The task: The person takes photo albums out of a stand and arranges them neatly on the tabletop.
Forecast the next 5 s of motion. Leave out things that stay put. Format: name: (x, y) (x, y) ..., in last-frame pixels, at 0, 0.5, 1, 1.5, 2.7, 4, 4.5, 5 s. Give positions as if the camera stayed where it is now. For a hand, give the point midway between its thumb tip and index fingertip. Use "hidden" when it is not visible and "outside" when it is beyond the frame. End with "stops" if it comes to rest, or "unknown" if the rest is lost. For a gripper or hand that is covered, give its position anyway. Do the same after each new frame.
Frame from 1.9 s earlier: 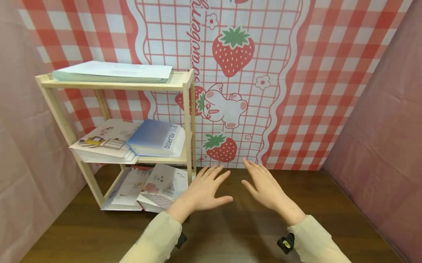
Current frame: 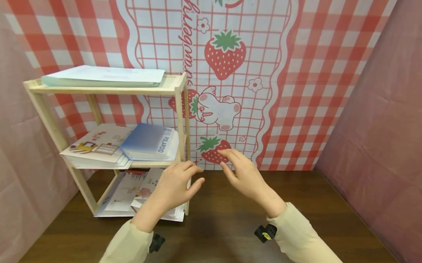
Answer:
left hand: (207, 175) (191, 168) (173, 158) (153, 147) (120, 117) (79, 82) (65, 77) (63, 77)
right hand: (223, 158) (215, 152) (206, 148) (195, 138) (170, 110) (154, 93) (149, 91) (150, 86)

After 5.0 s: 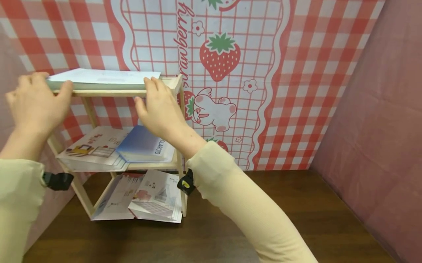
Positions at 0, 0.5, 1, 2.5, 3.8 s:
light blue whale photo album: (103, 78) (103, 78) (104, 78) (89, 78) (93, 81)
left hand: (58, 80) (59, 79) (60, 78) (39, 73) (40, 81)

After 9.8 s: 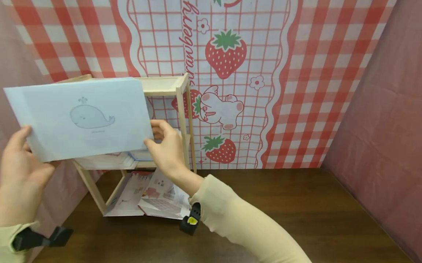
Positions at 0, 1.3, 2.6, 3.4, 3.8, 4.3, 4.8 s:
light blue whale photo album: (82, 119) (104, 134) (143, 143) (168, 147) (176, 149) (186, 154) (193, 157)
left hand: (42, 125) (61, 141) (101, 146) (128, 150) (139, 153) (150, 161) (158, 167)
right hand: (151, 131) (171, 147) (200, 156) (219, 163) (224, 166) (231, 175) (235, 177)

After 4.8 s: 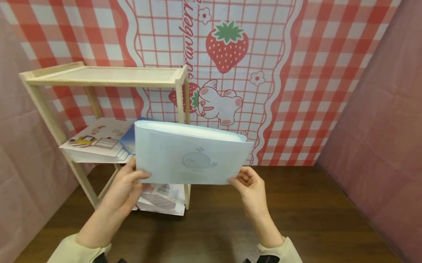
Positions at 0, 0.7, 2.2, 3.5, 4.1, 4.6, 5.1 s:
light blue whale photo album: (192, 153) (202, 157) (220, 160) (233, 167) (234, 169) (235, 172) (234, 174)
left hand: (155, 163) (168, 163) (183, 165) (199, 170) (203, 175) (205, 179) (205, 181)
right hand: (234, 174) (243, 178) (260, 176) (273, 177) (275, 179) stops

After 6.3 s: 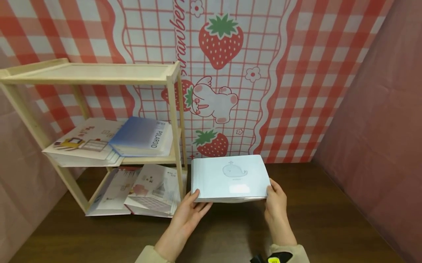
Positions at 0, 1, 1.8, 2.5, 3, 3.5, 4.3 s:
light blue whale photo album: (230, 178) (226, 182) (225, 187) (223, 188) (222, 188) (221, 186) (221, 185)
left hand: (202, 188) (200, 192) (197, 198) (197, 199) stops
right hand: (272, 181) (265, 184) (262, 187) (260, 190) stops

